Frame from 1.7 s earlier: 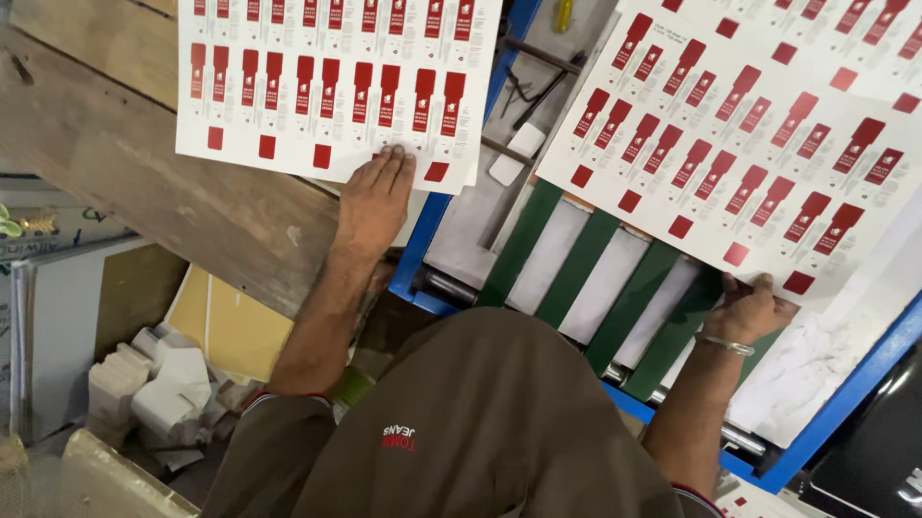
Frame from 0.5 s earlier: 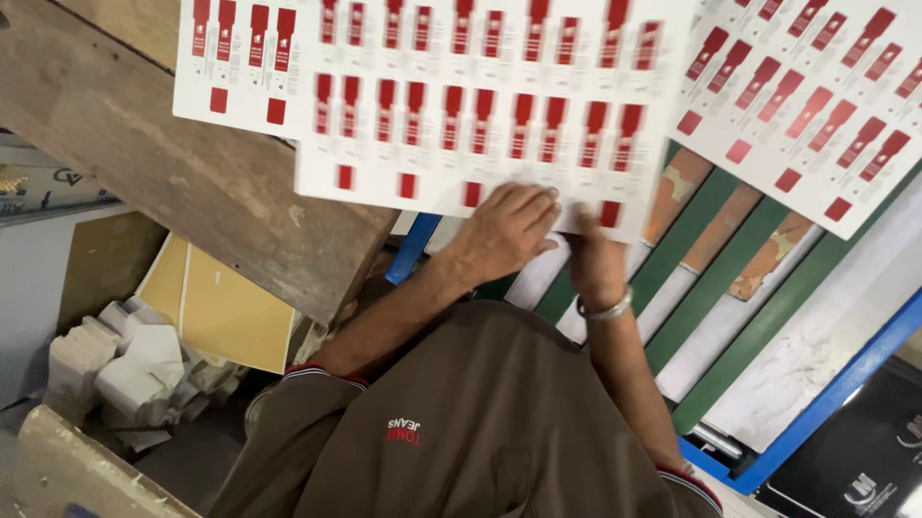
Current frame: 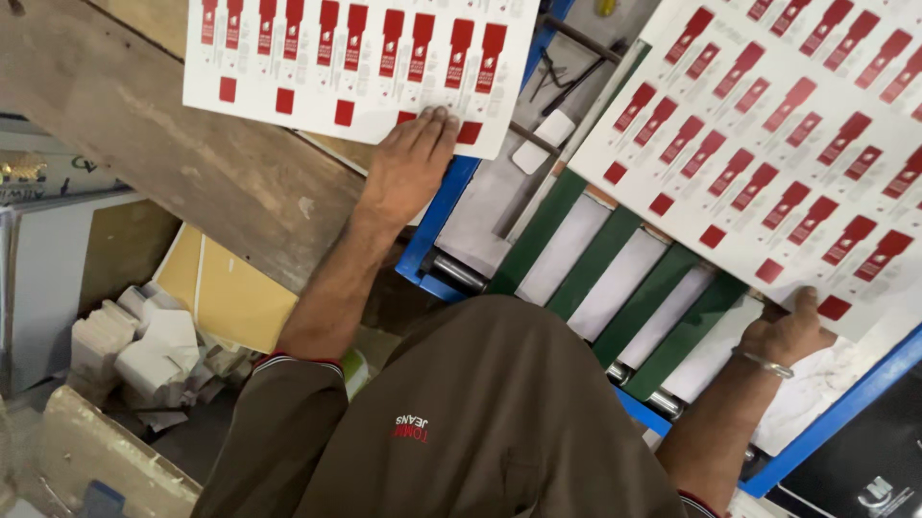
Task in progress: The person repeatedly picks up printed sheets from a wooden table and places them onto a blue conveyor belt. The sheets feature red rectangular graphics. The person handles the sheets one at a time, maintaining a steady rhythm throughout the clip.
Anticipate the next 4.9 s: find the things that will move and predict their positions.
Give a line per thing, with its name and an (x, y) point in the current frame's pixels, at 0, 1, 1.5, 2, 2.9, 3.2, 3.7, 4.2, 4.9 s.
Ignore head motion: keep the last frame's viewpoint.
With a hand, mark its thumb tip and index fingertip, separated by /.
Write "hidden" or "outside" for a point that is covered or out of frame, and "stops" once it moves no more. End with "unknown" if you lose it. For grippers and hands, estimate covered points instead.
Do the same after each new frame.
white sheet with red print: (778, 155) (791, 108) (791, 108) (791, 108) hidden hidden hidden hidden hidden
white sheet with red print: (353, 36) (411, 43) (705, 134) (745, 186) (801, 127) (801, 127) (801, 127) (801, 127) hidden
white sheet with red print: hidden (360, 34) (360, 34) (360, 34) (398, 40) (533, 90) (752, 181) (736, 182) (815, 46)
white sheet with red print: hidden hidden hidden hidden (249, 47) (249, 47) (249, 47) (249, 47) (366, 38)
left hand: (441, 151)/(450, 120) (488, 173)/(497, 147) (477, 173)/(470, 126) (439, 146)/(447, 127) (449, 155)/(462, 121) (563, 236)/(567, 191) (440, 142)/(449, 109) (441, 148)/(449, 125) (443, 139)/(454, 106)
right hand: (809, 288)/(831, 286) (643, 250)/(640, 223) (760, 257)/(791, 236) (773, 322)/(781, 317) (673, 261)/(669, 240) (609, 212)/(628, 179) (773, 304)/(787, 297) (750, 307)/(774, 295) (687, 261)/(682, 245)

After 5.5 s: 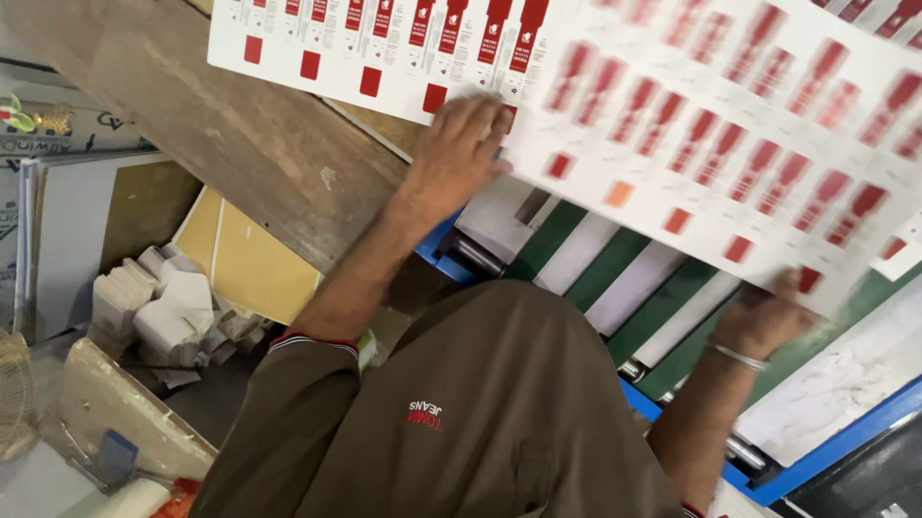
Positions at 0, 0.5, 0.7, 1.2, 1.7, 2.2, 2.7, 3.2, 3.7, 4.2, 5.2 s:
white sheet with red print: (728, 129) (760, 202) (756, 202) (781, 166) (872, 72) (872, 72) (872, 72) (872, 72) hidden hidden hidden
white sheet with red print: (382, 26) (382, 26) (382, 26) (380, 26) (396, 15) (703, 114) (763, 197) (768, 172) (913, 67) stops
white sheet with red print: hidden hidden hidden hidden (383, 18) (383, 18) (383, 18) (383, 18) (404, 17) (739, 148) (800, 163)
white sheet with red print: hidden hidden hidden hidden hidden hidden hidden hidden hidden (402, 13) outside
left hand: (508, 165)/(505, 115) (468, 131)/(479, 109) (468, 133)/(479, 111) (468, 142)/(479, 112) (466, 117)/(483, 87) (527, 171)/(517, 116) (466, 121)/(478, 99) (464, 137)/(478, 104) (475, 127)/(486, 92) (517, 151)/(516, 104) (464, 112)/(474, 82)
right hand: (788, 264)/(825, 245) (789, 341)/(799, 342) (787, 336)/(801, 330) (794, 311)/(784, 292) (689, 253)/(688, 231) (763, 248)/(799, 225) (796, 336)/(804, 334) (800, 307)/(797, 292) (688, 257)/(687, 234) (784, 281)/(822, 263) (809, 293)/(805, 278)

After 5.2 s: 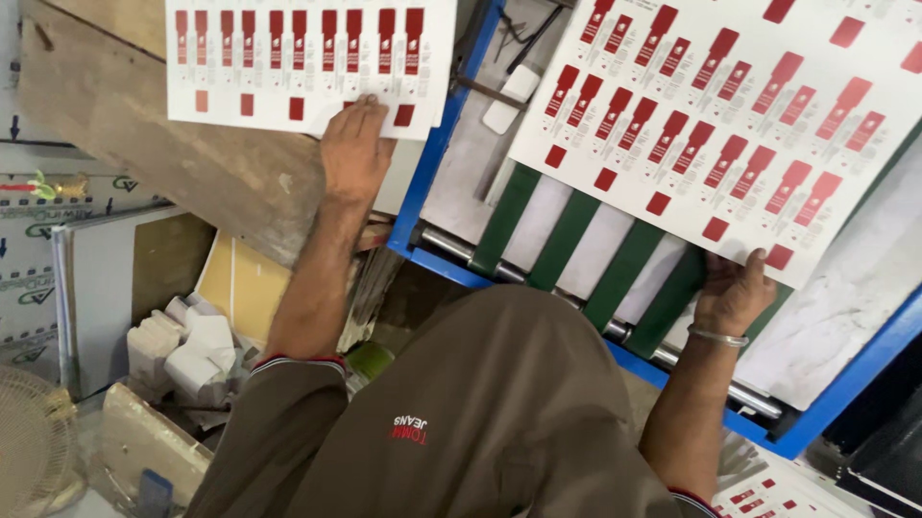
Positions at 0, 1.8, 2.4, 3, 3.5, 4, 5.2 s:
white sheet with red print: (305, 32) outside outside outside outside outside hidden
white sheet with red print: hidden (424, 0) (391, 13) (699, 100) (704, 114) (693, 116) (598, 178)
white sheet with red print: hidden (292, 37) (292, 37) (292, 37) (292, 37) (292, 37) (639, 226)
left hand: (382, 135)/(382, 106) (404, 161)/(378, 133) (388, 164)/(377, 137) (412, 167)/(393, 118) (369, 135)/(370, 108) (370, 141)/(369, 111) (449, 349)/(463, 327)
right hand: (763, 251)/(759, 236) outside (718, 174)/(714, 161) (782, 217)/(811, 195) (774, 245)/(788, 236) (769, 249)/(777, 233) (673, 342)/(687, 331)

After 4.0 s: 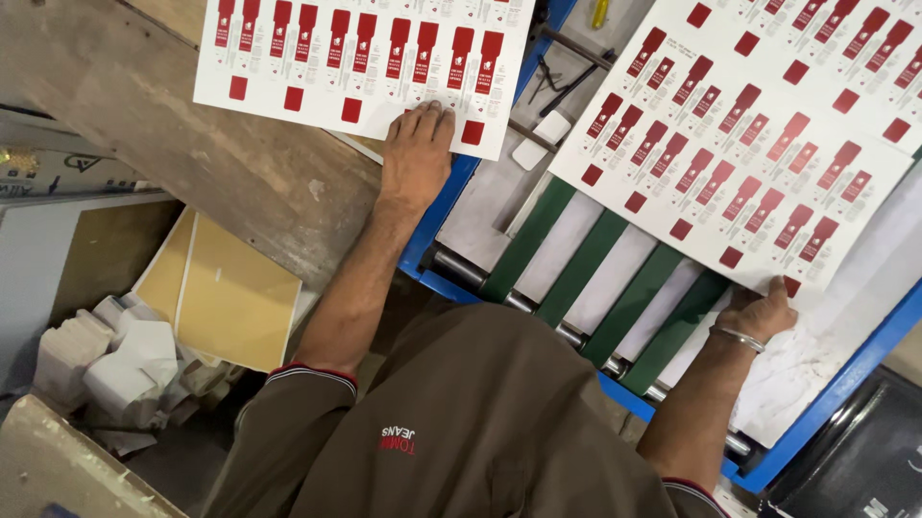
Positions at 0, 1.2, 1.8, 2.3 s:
white sheet with red print: (735, 155) (722, 194) stops
white sheet with red print: (360, 32) (665, 249) (660, 267) (658, 265)
left hand: (443, 140)/(449, 110) (501, 351)/(509, 331) (510, 349)/(514, 334) (511, 346)/(515, 332)
right hand: (781, 278)/(785, 265) (684, 358)/(696, 349) (684, 377)/(695, 367) (688, 375)/(687, 366)

